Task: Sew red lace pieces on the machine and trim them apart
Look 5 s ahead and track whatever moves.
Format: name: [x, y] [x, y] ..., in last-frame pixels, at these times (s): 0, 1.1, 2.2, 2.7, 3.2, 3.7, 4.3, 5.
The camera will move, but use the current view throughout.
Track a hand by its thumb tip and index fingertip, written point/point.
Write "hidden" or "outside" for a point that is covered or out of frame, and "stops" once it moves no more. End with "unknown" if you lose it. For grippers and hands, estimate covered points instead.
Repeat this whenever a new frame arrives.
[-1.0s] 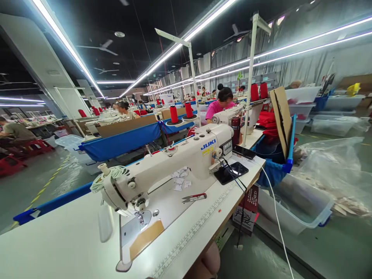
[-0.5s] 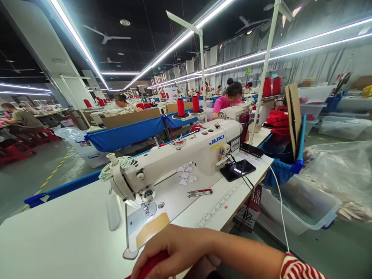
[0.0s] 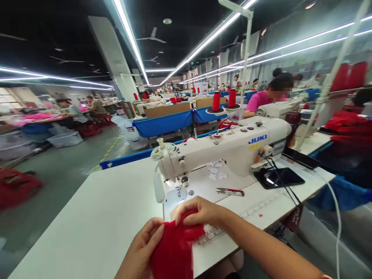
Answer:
red lace fabric pieces: [174, 248] [176, 243] [184, 251] [186, 259] [189, 245] [184, 236] [180, 244] [182, 259]
left hand: [169, 222]/[166, 231] [161, 221]/[160, 224] [171, 219]/[174, 224] [169, 232]/[175, 229] [175, 221]/[178, 225] [173, 224]/[177, 232] [159, 224]/[163, 229] [182, 230]/[180, 242]
right hand: [181, 226]/[176, 225] [186, 198]/[186, 196] [181, 213]/[182, 212] [177, 223]/[175, 228] [176, 216]/[175, 218] [174, 223]/[180, 225] [178, 216]/[190, 218] [176, 218]/[178, 221]

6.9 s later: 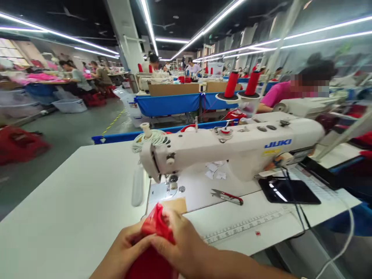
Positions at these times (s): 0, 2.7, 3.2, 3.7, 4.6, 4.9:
red lace fabric pieces: [153, 250] hidden outside outside [163, 262] [170, 252]

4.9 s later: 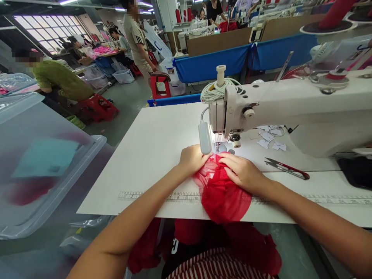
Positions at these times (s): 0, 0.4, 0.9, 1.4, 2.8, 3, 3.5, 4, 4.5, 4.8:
left hand: [209, 153]/[206, 155] [223, 172]/[221, 160] [220, 173]/[218, 157] [220, 175]/[218, 156] [222, 171]/[216, 155] stops
right hand: [226, 167]/[218, 164] [228, 164]/[217, 160] [229, 163]/[218, 162] [229, 163]/[220, 160] [230, 162]/[220, 158] stops

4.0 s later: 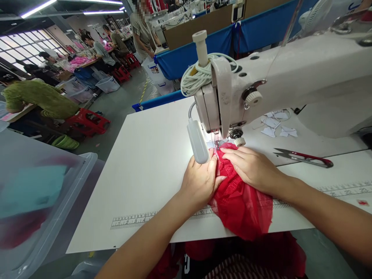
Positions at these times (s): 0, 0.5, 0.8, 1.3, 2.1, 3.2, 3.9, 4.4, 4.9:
red lace fabric pieces: [239, 197] [239, 196] [238, 195] [238, 192] [242, 191] [240, 190] [240, 185] stops
left hand: [225, 175]/[216, 156] [225, 174]/[216, 156] [225, 174]/[216, 156] [226, 175]/[216, 154] [232, 193]/[225, 163] [231, 192]/[222, 160] [234, 194]/[222, 170] [234, 195]/[223, 164] [235, 194]/[223, 164]
right hand: [235, 161]/[221, 157] [235, 160]/[221, 156] [235, 159]/[222, 156] [230, 161]/[222, 154] [240, 166]/[238, 174] [241, 163]/[232, 167] [237, 161]/[222, 159] [243, 161]/[230, 165] [244, 161]/[231, 164]

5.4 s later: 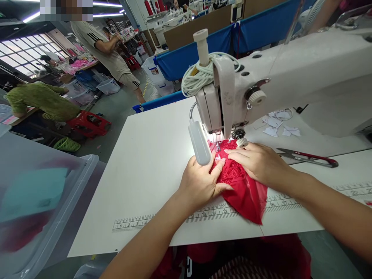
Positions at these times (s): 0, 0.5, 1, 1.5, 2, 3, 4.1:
left hand: [235, 190]/[223, 160] [233, 184]/[221, 155] [232, 188]/[221, 165] [229, 184]/[219, 174] [229, 185]/[224, 170] [231, 189]/[226, 165] [228, 182]/[225, 164]
right hand: [242, 157]/[230, 159] [238, 155]/[226, 154] [238, 156]/[222, 154] [236, 165]/[218, 166] [239, 166]/[230, 172] [240, 163]/[231, 168] [240, 160]/[232, 166]

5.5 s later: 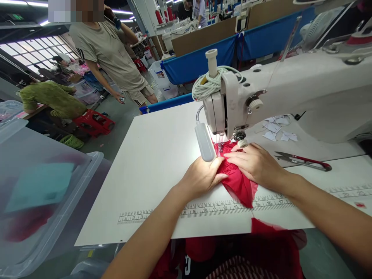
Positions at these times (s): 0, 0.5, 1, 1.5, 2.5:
left hand: [231, 178]/[222, 162] [229, 180]/[222, 161] [230, 181]/[224, 162] [229, 179]/[223, 158] [216, 159]/[218, 154]
right hand: [239, 160]/[227, 162] [240, 159]/[229, 162] [241, 160]/[227, 162] [238, 157]/[226, 159] [239, 154]/[224, 154]

